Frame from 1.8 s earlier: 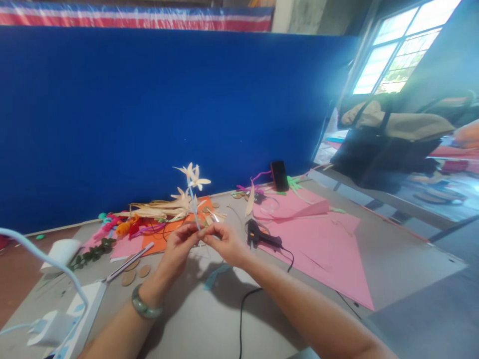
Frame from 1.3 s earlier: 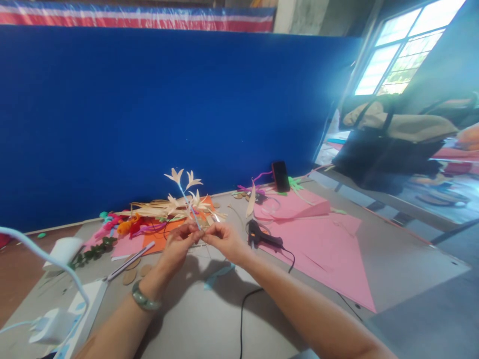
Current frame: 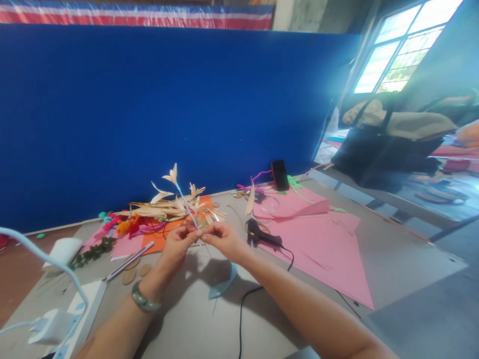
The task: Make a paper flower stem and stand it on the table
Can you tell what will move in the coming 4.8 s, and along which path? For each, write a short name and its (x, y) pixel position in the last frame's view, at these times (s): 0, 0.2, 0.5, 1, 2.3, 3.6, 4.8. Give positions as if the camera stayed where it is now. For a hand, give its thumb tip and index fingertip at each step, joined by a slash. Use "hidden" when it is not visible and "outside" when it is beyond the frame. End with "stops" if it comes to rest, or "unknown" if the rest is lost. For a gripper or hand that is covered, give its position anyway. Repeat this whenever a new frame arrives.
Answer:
paper flower stem with cream blossoms: (186, 204) (187, 205) (186, 203) (195, 205) (187, 213) (184, 220) (177, 225)
right hand: (200, 236)/(205, 239) (201, 235)/(203, 239) (201, 235)/(203, 239) (202, 239)/(210, 240) (196, 245)/(203, 246) (192, 251)/(199, 252) (201, 253)/(199, 255)

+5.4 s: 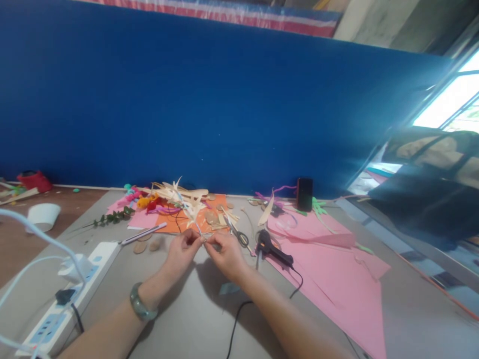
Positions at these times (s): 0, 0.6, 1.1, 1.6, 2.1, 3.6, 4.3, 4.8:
paper flower stem with cream blossoms: (192, 212) (202, 207) (197, 208) (192, 210) (205, 207) (193, 212) stops
light blue paper strip: (231, 288) (234, 286) (234, 287) (231, 289) (236, 289) (241, 292) stops

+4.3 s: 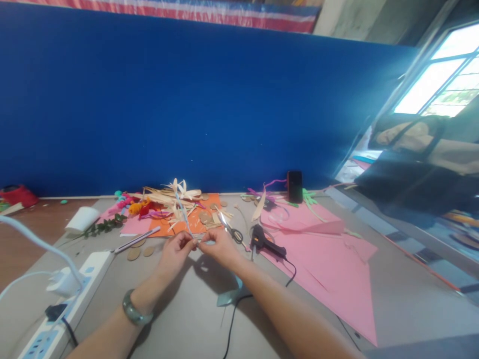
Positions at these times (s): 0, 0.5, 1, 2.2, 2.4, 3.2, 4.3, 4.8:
paper flower stem with cream blossoms: (185, 214) (187, 211) (190, 212) (184, 214) (186, 215) (191, 217) stops
black hot glue gun: (266, 243) (266, 243) (266, 243) (268, 231) (259, 232) (219, 251) hidden (218, 253)
light blue paper strip: (235, 292) (234, 290) (237, 288) (224, 271) (224, 270) (216, 282) stops
right hand: (200, 245)/(203, 247) (198, 245)/(203, 247) (200, 241)/(205, 244) (269, 236)/(269, 227) (252, 240)/(255, 248) (218, 259)/(220, 265) unknown

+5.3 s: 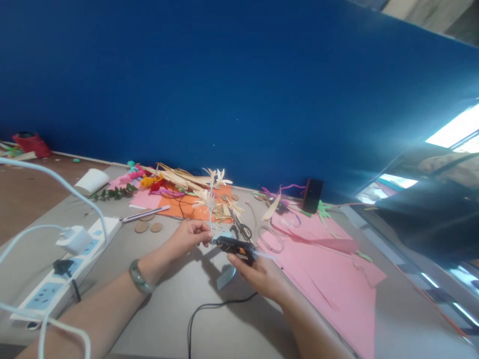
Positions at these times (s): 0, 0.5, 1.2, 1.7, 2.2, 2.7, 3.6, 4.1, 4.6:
paper flower stem with cream blossoms: (210, 204) (208, 204) (206, 201) (207, 200) (212, 200) (210, 202) (200, 205) (192, 206) (198, 210)
black hot glue gun: (236, 247) (233, 252) (292, 234) (273, 237) (276, 244) stops
light blue paper strip: (227, 275) (225, 277) (235, 263) (235, 263) (231, 276) (255, 311) (254, 312) (254, 265) (256, 260)
right hand: (229, 255)/(227, 257) (230, 257)/(227, 256) (291, 243)/(300, 241) (274, 251)/(282, 238) (220, 237)/(216, 236) (218, 237)/(218, 241) (215, 240)/(213, 243) stops

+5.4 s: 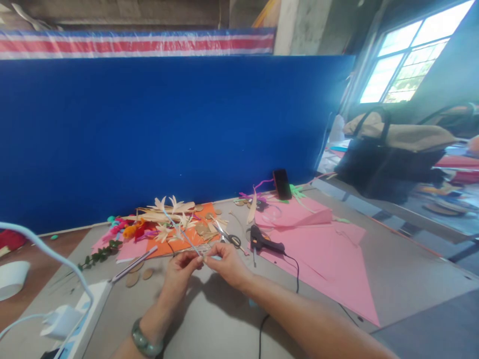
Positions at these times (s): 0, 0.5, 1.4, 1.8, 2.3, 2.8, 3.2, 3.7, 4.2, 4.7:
paper flower stem with cream blossoms: (180, 230) (178, 233) (204, 222) (193, 226) (193, 228) (202, 229) (203, 230) (202, 229) (210, 228) (210, 228)
light blue paper strip: (251, 302) (245, 277) (255, 302) stops
right hand: (205, 258)/(206, 261) (203, 263)/(204, 267) (208, 259)/(210, 262) (208, 258)/(211, 263) (207, 260)/(210, 264) (209, 259)/(209, 257) (206, 260)/(211, 261) (206, 259)/(211, 262) (209, 251)/(215, 256) (209, 252)/(214, 256)

